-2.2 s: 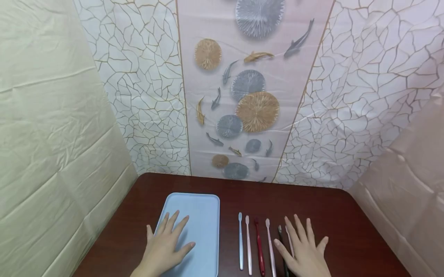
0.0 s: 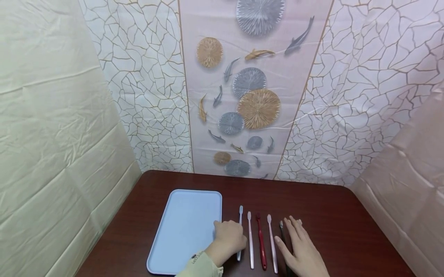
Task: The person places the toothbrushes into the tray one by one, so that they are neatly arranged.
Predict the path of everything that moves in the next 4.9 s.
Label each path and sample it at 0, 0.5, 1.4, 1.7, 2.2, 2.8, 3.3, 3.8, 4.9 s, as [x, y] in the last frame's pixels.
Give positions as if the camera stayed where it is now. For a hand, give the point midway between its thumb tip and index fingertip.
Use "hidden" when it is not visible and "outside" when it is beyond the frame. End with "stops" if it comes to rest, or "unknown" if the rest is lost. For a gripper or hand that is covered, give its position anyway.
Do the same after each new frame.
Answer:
light blue toothbrush: [240, 233] [191, 220] [169, 225] stops
pale pink toothbrush: [250, 240] [250, 240] [250, 240] [250, 240] [250, 240] [250, 240] [249, 239] [248, 239] [222, 228]
left hand: [244, 235] [196, 221] [173, 227] [168, 226] [154, 242] [158, 249] stops
right hand: [283, 226] [285, 228] [280, 228] [278, 226] [269, 230] [255, 235] [253, 236] [251, 233] [227, 224]

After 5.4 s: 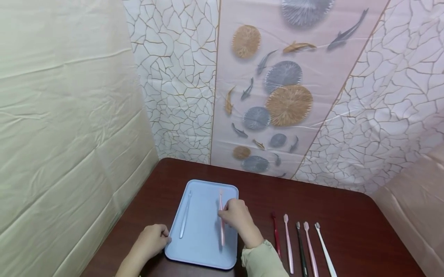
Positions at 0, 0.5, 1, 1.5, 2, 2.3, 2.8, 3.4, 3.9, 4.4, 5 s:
pale pink toothbrush: [222, 218] [204, 216] [199, 216] [194, 216] stops
right hand: [227, 214] [211, 212] [205, 211] [199, 211] [207, 209] [220, 205] [239, 204] [264, 210] [279, 219] [282, 227] [278, 233]

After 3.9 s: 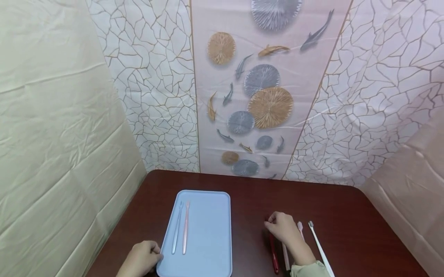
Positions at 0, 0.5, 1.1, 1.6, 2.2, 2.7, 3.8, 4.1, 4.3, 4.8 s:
dark red toothbrush: [272, 245] [271, 244] [269, 244] [269, 244] [262, 240] [249, 233] [209, 223] [201, 226] [199, 227] [196, 226]
right hand: [271, 221] [274, 230] [270, 236] [271, 239] [264, 232] [251, 226] [214, 220] [206, 222] [204, 224] [202, 221]

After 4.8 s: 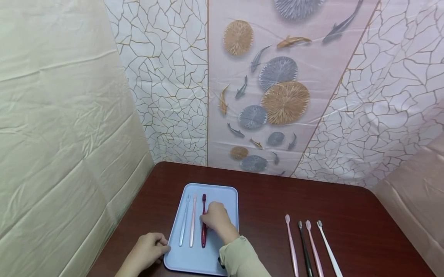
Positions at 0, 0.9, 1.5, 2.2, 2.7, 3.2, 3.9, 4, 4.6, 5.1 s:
right hand: [210, 217] [209, 217] [221, 212] [243, 210] [279, 218] [292, 230] [294, 238] [295, 238] [292, 235] [290, 234]

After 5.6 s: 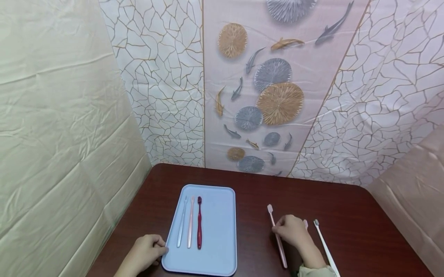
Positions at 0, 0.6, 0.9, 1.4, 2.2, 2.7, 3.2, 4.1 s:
pink toothbrush with wide head: [277, 235] [259, 230] [248, 229] [228, 225] [213, 223] [208, 224] stops
right hand: [279, 228] [262, 223] [250, 222] [232, 219] [219, 217] [214, 218] stops

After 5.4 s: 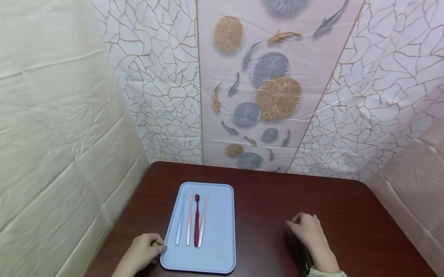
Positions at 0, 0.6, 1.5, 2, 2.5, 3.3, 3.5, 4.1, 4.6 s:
black toothbrush: [301, 246] [301, 246] [301, 246] [299, 247] [294, 246] [286, 242] [283, 239] [269, 232] [257, 227]
right hand: [292, 222] [293, 234] [301, 236] [300, 238] [296, 238] [286, 231] [283, 227] [270, 221] [259, 217]

